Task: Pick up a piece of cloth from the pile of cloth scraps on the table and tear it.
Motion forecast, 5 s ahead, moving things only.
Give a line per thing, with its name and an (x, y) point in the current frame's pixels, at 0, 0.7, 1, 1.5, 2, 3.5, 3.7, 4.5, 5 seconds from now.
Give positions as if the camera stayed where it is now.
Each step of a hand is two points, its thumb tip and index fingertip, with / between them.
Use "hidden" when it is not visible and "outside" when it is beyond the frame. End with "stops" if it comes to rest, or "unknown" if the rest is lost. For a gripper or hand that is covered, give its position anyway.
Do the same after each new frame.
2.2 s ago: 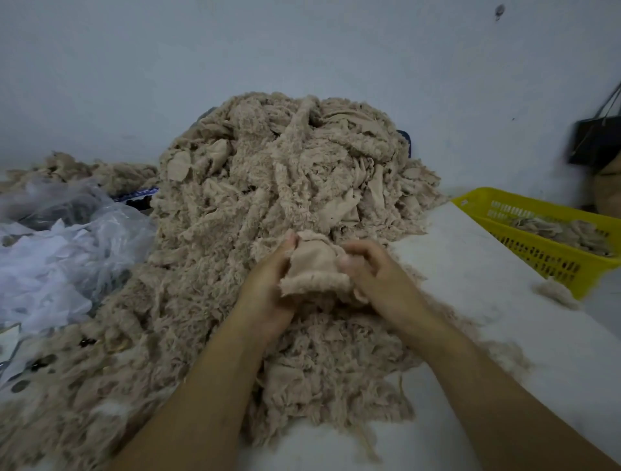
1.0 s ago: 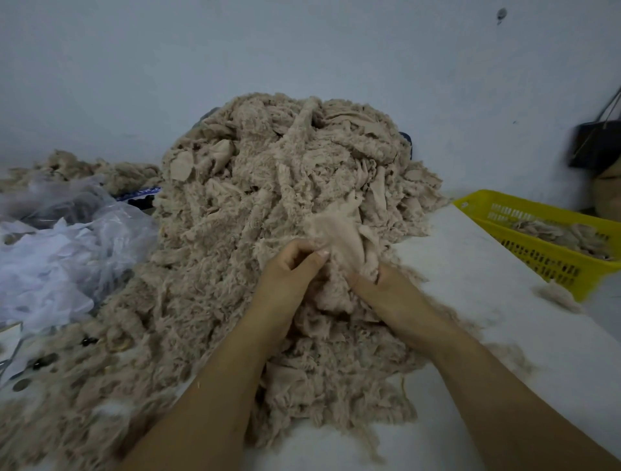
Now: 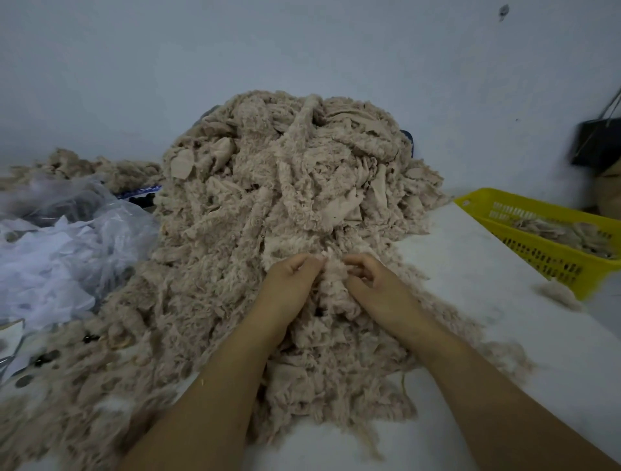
beige cloth piece: (332, 280) (320, 266) (314, 279) (321, 260) (329, 265) (285, 258) (286, 258) (510, 245) hidden
left hand: (321, 252)/(334, 262) (302, 235)/(321, 235) (297, 234)/(313, 242) (255, 228)/(272, 237) (315, 243)/(324, 239) (285, 242)/(306, 229) (270, 236)/(300, 230) (317, 241)/(328, 240) (355, 298)/(337, 306)
right hand: (337, 272)/(335, 265) (352, 247)/(344, 242) (326, 275)/(350, 297) (379, 246)/(397, 262) (355, 243)/(366, 264) (329, 278)/(352, 298) (343, 252)/(352, 272) (372, 239)/(370, 240) (365, 249)/(366, 269)

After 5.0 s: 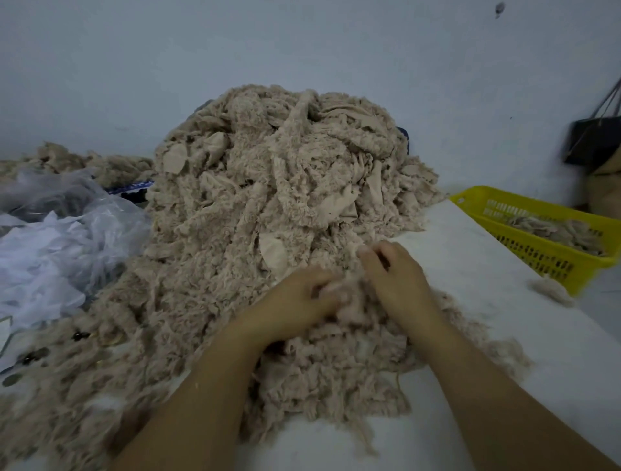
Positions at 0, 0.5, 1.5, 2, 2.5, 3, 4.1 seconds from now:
beige cloth piece: (349, 293) (343, 266) (290, 246) (340, 232) (344, 273) (334, 243) (357, 249)
left hand: (350, 295)/(332, 302) (311, 234)/(311, 272) (269, 226)/(295, 220) (277, 224)/(271, 215) (334, 256)/(327, 275) (329, 249)/(336, 242) (335, 257)/(352, 274)
right hand: (360, 245)/(361, 265) (367, 223)/(361, 249) (310, 268)/(306, 285) (381, 228)/(378, 231) (352, 232)/(342, 246) (336, 247)/(330, 242) (372, 236)/(367, 238)

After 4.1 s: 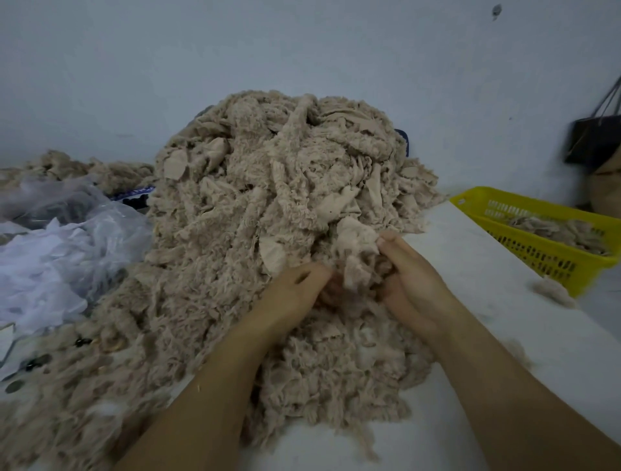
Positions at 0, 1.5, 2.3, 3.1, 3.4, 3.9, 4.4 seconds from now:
beige cloth piece: hidden (315, 275) (284, 274) (344, 263) (324, 273) (297, 243) (307, 252)
left hand: (334, 260)/(351, 277) (308, 242)/(319, 219) (255, 237)/(257, 219) (357, 283)/(355, 260) (297, 241)/(312, 248) (286, 228)/(296, 225) (280, 242)/(288, 239)
right hand: (371, 239)/(366, 241) (308, 292)/(308, 279) (330, 272)/(325, 253) (350, 252)/(341, 273) (355, 248)/(347, 265) (360, 243)/(356, 229) (337, 249)/(342, 265)

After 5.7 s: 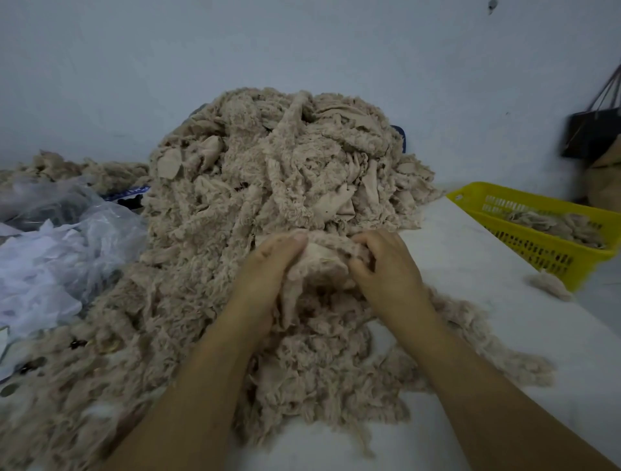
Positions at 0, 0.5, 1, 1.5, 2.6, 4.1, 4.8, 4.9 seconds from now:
beige cloth piece: (316, 266) (327, 256) (319, 281) (307, 255) (341, 265) hidden hidden hidden
beige cloth piece: hidden hidden hidden hidden hidden (334, 267) (328, 253) (353, 236)
left hand: (306, 235)/(317, 242) (289, 225)/(297, 244) (314, 234)/(330, 253) (293, 236)/(314, 238) (292, 223)/(327, 244) (295, 245)/(302, 250) (297, 237)/(306, 243) (291, 239)/(302, 237)
right hand: (353, 254)/(349, 247) (369, 230)/(355, 241) (333, 243)/(325, 264) (308, 275)/(315, 253) (347, 250)/(331, 243) (373, 227)/(354, 235) (349, 239)/(346, 263) (380, 224)/(364, 235)

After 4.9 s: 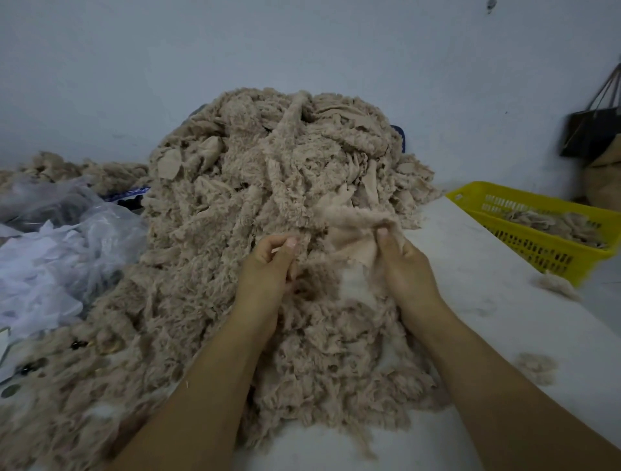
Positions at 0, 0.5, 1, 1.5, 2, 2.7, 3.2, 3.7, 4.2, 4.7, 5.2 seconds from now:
beige cloth piece: (353, 236) (298, 241) (291, 257) (313, 255) (323, 267) (335, 287) (345, 287) (297, 261) (303, 265) (303, 260) (264, 251)
left hand: (291, 239)/(302, 237) (305, 244)/(304, 237) (267, 242)/(287, 241) (276, 249)/(285, 243) (323, 255)/(326, 261) (339, 242)/(349, 270) (346, 277)/(345, 271) (299, 238)/(308, 245) (291, 251)/(311, 252) (287, 231)/(307, 245) (245, 231)/(269, 233)
right hand: (380, 224)/(364, 235) (329, 258)/(334, 266) (346, 243)/(346, 263) (368, 240)/(357, 235) (371, 242)/(380, 269) (355, 249)/(350, 262) (395, 241)/(374, 261) (360, 230)/(334, 251) (336, 256)/(358, 293) (327, 258)/(346, 290) (393, 224)/(382, 242)

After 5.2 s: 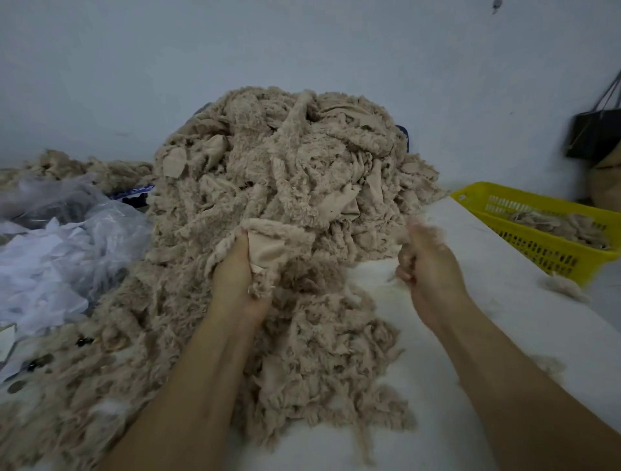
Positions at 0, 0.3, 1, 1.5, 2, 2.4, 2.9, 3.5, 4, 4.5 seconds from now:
beige cloth piece: (269, 250) (301, 260) (310, 258) (279, 235) (320, 238) (527, 189) hidden hidden hidden hidden
beige cloth strip: hidden hidden hidden hidden hidden hidden hidden hidden (338, 265) (318, 265)
small bunch of frayed cloth scraps: (327, 364) (327, 364) (327, 364) (327, 364) (327, 364) (327, 364) (364, 401) (346, 402) (363, 364) (361, 368)
left hand: (250, 230)/(274, 232) (291, 233)/(312, 242) (296, 231)/(316, 241) (274, 225)/(294, 223) (338, 241)/(351, 240) (334, 248)/(345, 246) (409, 306)/(417, 324) (298, 243)/(314, 253) (322, 289)/(311, 302) (239, 242)/(257, 238)
right hand: (399, 224)/(388, 242) (327, 257)/(326, 245) (367, 224)/(383, 272) (311, 288)/(352, 316) (311, 276)/(319, 249) (476, 216)/(438, 223) (390, 236)/(368, 258) (295, 320)/(310, 317) (366, 242)/(363, 255) (419, 223)/(396, 235)

